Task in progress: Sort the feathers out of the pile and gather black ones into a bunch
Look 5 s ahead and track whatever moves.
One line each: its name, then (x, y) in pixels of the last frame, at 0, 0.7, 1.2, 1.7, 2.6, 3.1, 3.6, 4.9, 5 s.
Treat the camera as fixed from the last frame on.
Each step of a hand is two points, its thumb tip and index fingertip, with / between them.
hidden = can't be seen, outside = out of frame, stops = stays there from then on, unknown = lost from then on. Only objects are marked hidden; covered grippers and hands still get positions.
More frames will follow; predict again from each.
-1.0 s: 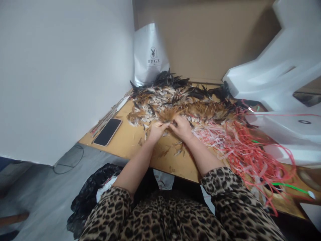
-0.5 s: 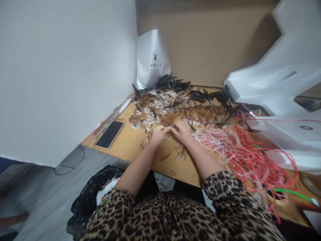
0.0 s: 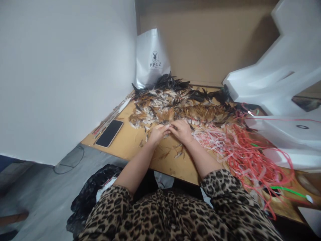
thin white plastic tie: hidden hidden hidden (187, 133) (189, 130) (176, 129) (180, 129) (173, 130) (173, 130)
right hand: (169, 127)/(169, 125) (172, 128)/(172, 130) (169, 126)/(171, 129) (186, 132)/(185, 133) (194, 125)/(192, 126) (181, 127)/(177, 127) unknown

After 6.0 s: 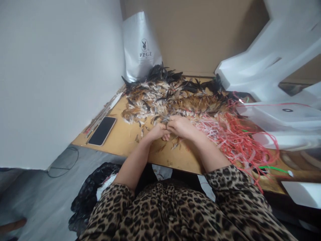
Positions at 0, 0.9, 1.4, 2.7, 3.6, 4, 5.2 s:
left hand: (173, 133)/(169, 136) (169, 122)/(168, 126) (165, 124)/(166, 127) (166, 121)/(167, 125) (166, 121)/(166, 125) (165, 119)/(165, 124) (168, 126)/(168, 127)
right hand: (168, 127)/(170, 129) (170, 122)/(170, 124) (167, 126)/(168, 128) (168, 123)/(168, 124) (169, 120)/(170, 122) (173, 115)/(171, 119) (169, 123)/(170, 123)

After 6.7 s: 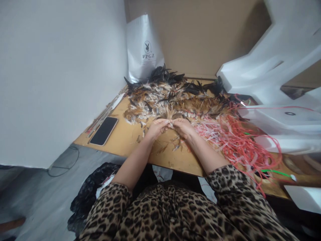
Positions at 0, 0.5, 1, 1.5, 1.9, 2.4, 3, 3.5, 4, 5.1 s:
left hand: (169, 122)/(171, 122) (171, 126)/(171, 124) (171, 127)/(170, 124) (171, 129)/(171, 126) (172, 128)/(170, 128) (171, 128)/(169, 127) (169, 125)/(167, 124) (169, 123)/(168, 123) (166, 122)/(166, 120) (171, 124)/(169, 124)
right hand: (170, 122)/(172, 123) (171, 123)/(173, 125) (172, 125)/(172, 126) (171, 126)/(171, 128) (171, 123)/(171, 125) (172, 130)/(171, 127) (174, 126)/(174, 127) (170, 126)/(170, 126) (170, 123)/(171, 123) (171, 128)/(168, 128)

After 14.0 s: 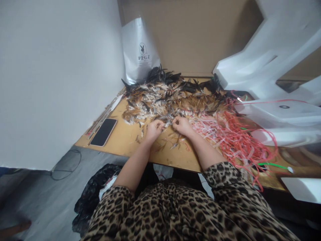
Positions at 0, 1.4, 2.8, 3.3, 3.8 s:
bunch of brown feathers: (168, 118) (168, 116) (170, 115) (178, 105) (184, 104)
thin white plastic tie: (168, 125) (168, 124) (168, 123) (179, 112) hidden
left hand: (163, 125)/(163, 126) (169, 125)/(165, 123) (167, 125)/(166, 125) (165, 122)/(165, 121) (159, 119)/(160, 119)
right hand: (174, 125)/(174, 125) (168, 123)/(171, 124) (167, 122)/(169, 123) (182, 109)/(184, 113) (187, 108)/(189, 110)

